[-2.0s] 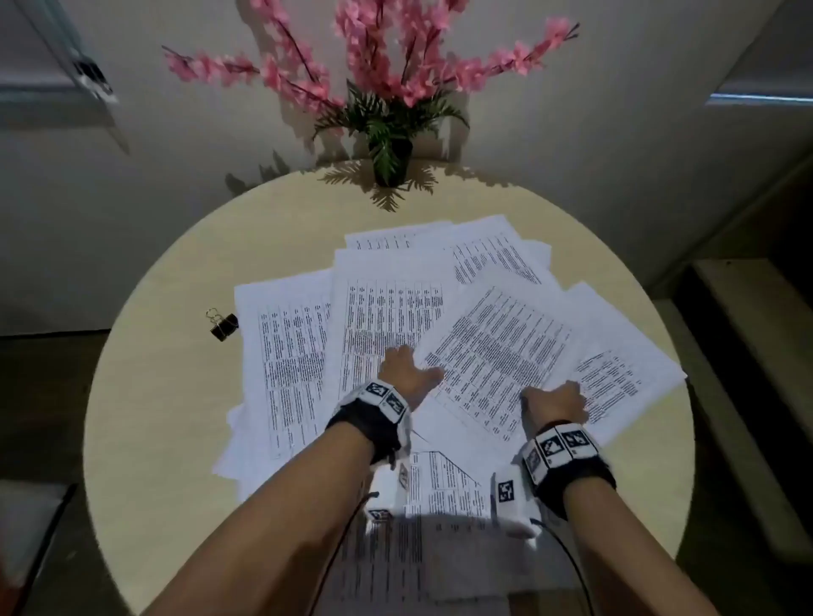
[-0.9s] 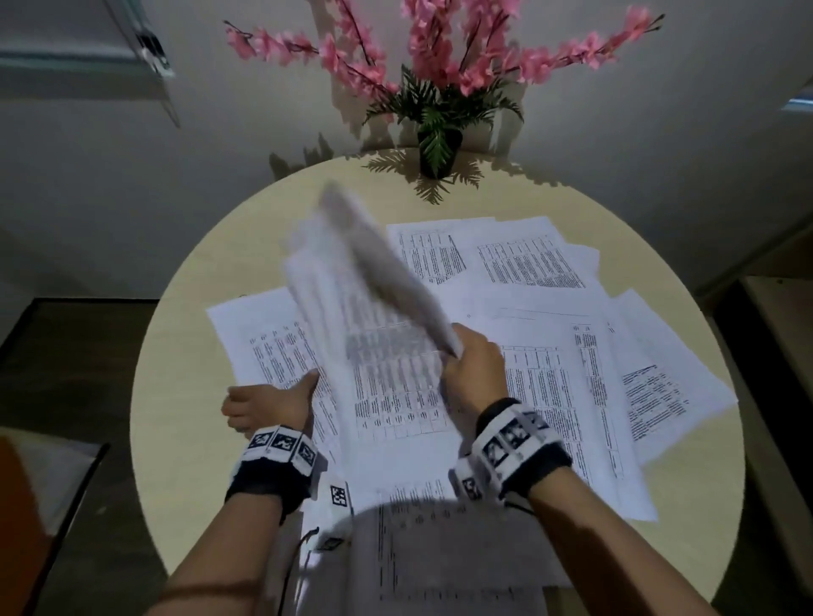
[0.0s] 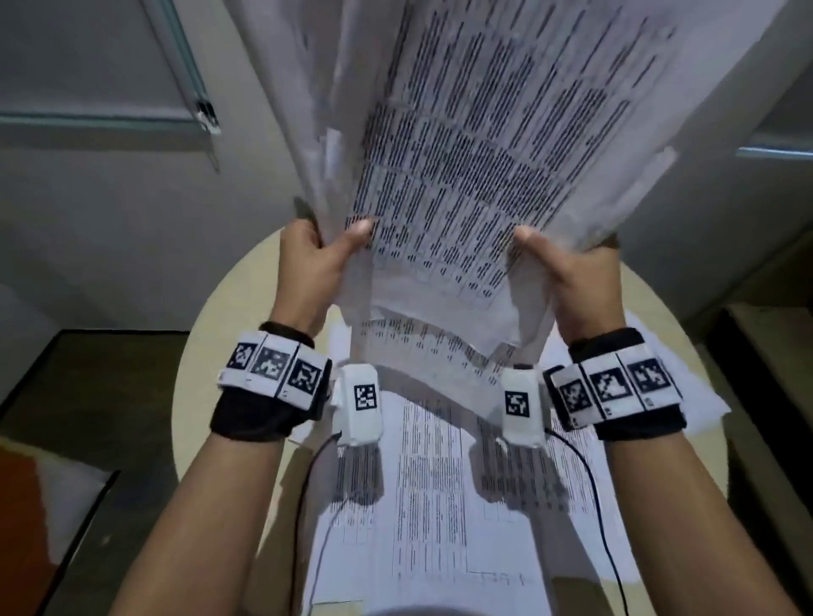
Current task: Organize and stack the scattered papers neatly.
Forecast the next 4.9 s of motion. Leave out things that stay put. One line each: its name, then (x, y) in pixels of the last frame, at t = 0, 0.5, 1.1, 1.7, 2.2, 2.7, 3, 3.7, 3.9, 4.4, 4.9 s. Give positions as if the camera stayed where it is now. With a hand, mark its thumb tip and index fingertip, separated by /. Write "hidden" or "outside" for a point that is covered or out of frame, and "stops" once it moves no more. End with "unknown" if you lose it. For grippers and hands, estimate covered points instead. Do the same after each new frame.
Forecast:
stack of printed papers: (464, 165) (455, 315) (420, 349) (365, 418) (414, 426) (366, 413) (380, 368) (411, 200) (411, 349) (436, 307) (435, 315)
left hand: (372, 223)/(371, 223) (429, 310)/(415, 290) (374, 348)/(365, 356) (310, 411)/(310, 417) (326, 396)/(319, 400) (344, 440)/(330, 445) (319, 371)/(321, 372) (340, 218)/(318, 216) (359, 326)/(354, 298) (392, 294)/(386, 271) (385, 328)/(380, 308)
right hand: (516, 231)/(544, 221) (490, 304)/(503, 284) (486, 365)/(487, 356) (506, 444)/(523, 419) (498, 427)/(534, 436) (414, 440)/(411, 411) (441, 421)/(495, 406) (482, 288)/(483, 274) (440, 378)/(456, 332) (481, 318)/(498, 305) (462, 341)/(477, 349)

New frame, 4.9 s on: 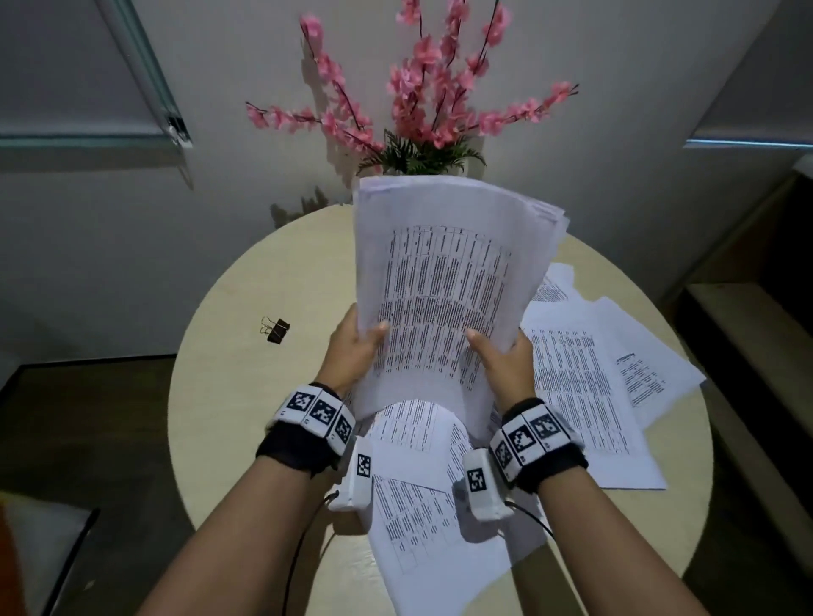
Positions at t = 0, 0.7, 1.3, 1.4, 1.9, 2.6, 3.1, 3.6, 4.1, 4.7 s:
stack of printed papers: (438, 305) (413, 383) (416, 447) (399, 440) (344, 438) (502, 372) (438, 301) (470, 311) (479, 327) (486, 340)
left hand: (390, 322)/(381, 302) (377, 360)/(359, 359) (326, 370)/(328, 397) (298, 358)/(281, 384) (286, 409)/(249, 390) (471, 343)/(426, 359) (389, 286)/(401, 281) (426, 293)/(416, 297) (438, 314)/(412, 309) (446, 321)/(431, 320)
right hand: (467, 328)/(484, 334) (458, 384)/(466, 371) (474, 410)/(471, 408) (459, 408)/(460, 408) (460, 389)/(473, 361) (547, 371)/(561, 356) (536, 329)/(539, 310) (534, 359)/(524, 348) (577, 346)/(618, 349) (605, 304)/(630, 329)

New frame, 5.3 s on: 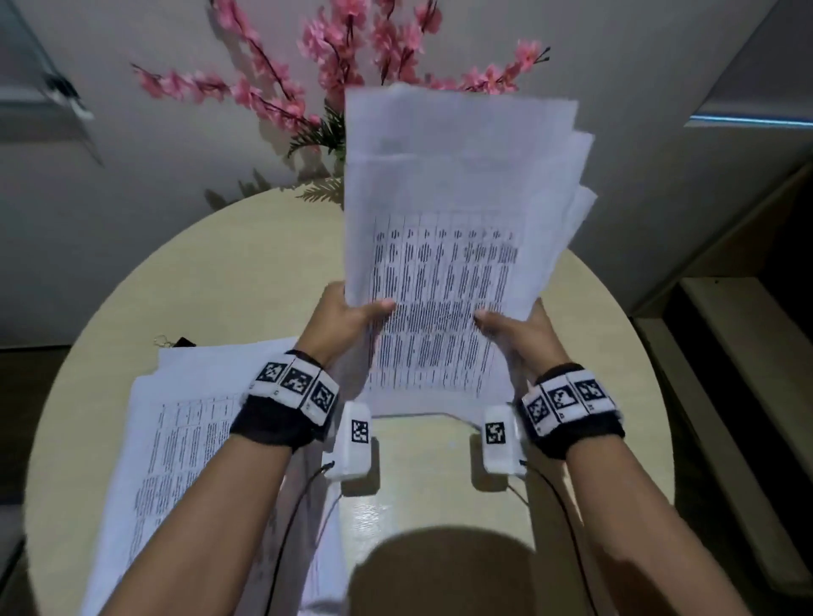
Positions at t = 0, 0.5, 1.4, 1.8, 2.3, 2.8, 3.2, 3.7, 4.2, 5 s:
stack of printed papers: (445, 279) (417, 335) (213, 502) (235, 473) (95, 514) (226, 413) (212, 413) (170, 418) (217, 323) (287, 385)
left hand: (393, 297)/(380, 303) (385, 286)/(352, 249) (135, 457)/(135, 445) (184, 442)/(188, 421) (72, 280)/(38, 224) (168, 308)/(156, 265) (198, 353)/(206, 303) (228, 336)/(221, 319) (158, 329)/(153, 333) (217, 319)/(221, 298)
right hand: (478, 315)/(500, 290) (488, 304)/(502, 284) (288, 501)/(325, 480) (314, 468)/(324, 443) (340, 355)/(441, 284) (386, 354)/(382, 315) (370, 350)/(372, 312) (268, 282)/(299, 139) (412, 229)/(411, 234) (366, 341)/(360, 284)

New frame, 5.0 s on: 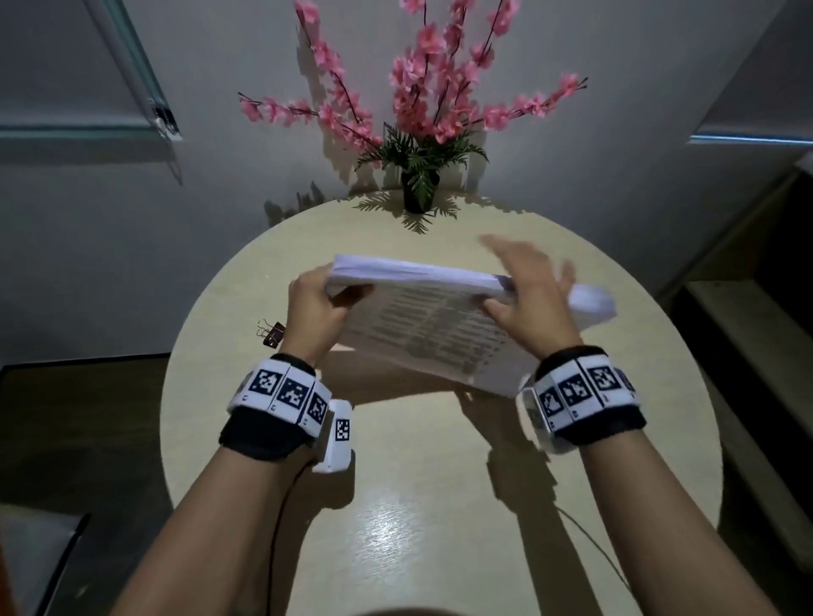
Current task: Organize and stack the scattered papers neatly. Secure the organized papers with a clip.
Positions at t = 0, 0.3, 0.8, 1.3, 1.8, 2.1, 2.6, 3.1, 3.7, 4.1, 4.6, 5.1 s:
stack of printed papers: (445, 320) (439, 245) (438, 283) (424, 319) (417, 415) (409, 416) (411, 422) (411, 422) (412, 417) (409, 412) stops
black binder clip: (273, 334) (273, 334) (273, 334) (273, 334) (273, 334) (273, 334) (289, 334) (382, 327) (406, 354) (404, 353) (398, 301) (386, 315)
left hand: (367, 281)/(365, 266) (355, 226)/(311, 209) (366, 260)/(363, 236) (351, 296)/(350, 294) (346, 398)/(343, 383) (318, 364)/(311, 355) (282, 330)/(283, 333) (374, 325)/(369, 308) (379, 348)/(345, 345) (366, 322)/(367, 318) (363, 324)/(368, 318) (371, 324)/(370, 327)
right hand: (482, 298)/(476, 253) (508, 259)/(500, 246) (485, 299)/(492, 285) (489, 302)/(492, 299) (476, 398)/(482, 392) (434, 359)/(445, 333) (366, 363)/(363, 339) (376, 310)/(379, 306) (409, 353)/(413, 343) (409, 352)/(413, 341) (406, 299)/(402, 289) (393, 311)/(386, 299)

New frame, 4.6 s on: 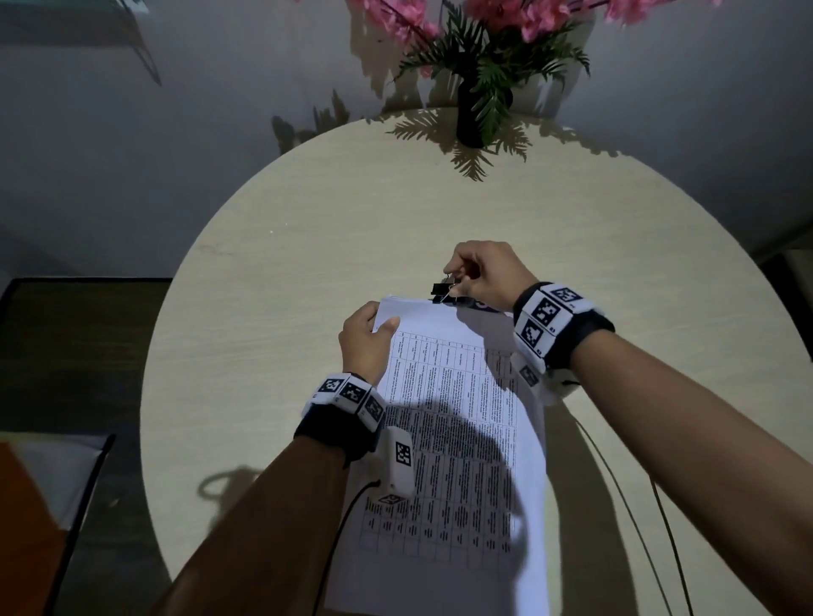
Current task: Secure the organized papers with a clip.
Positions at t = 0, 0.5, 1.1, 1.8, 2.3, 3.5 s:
stack of printed papers: (451, 445) (452, 447) (459, 451) (451, 457) (458, 468) (502, 230)
black binder clip: (443, 291) (426, 308) (419, 311) (403, 306) (427, 311) (452, 128)
left hand: (394, 317)/(400, 309) (404, 318)/(402, 319) (401, 321)/(393, 299) (395, 315)/(393, 305) (426, 337)/(428, 308) (421, 233)/(432, 230)
right hand: (454, 290)/(450, 275) (435, 303)/(427, 289) (423, 303)/(416, 290) (432, 316)/(409, 321) (457, 325)/(460, 328) (561, 233)/(557, 236)

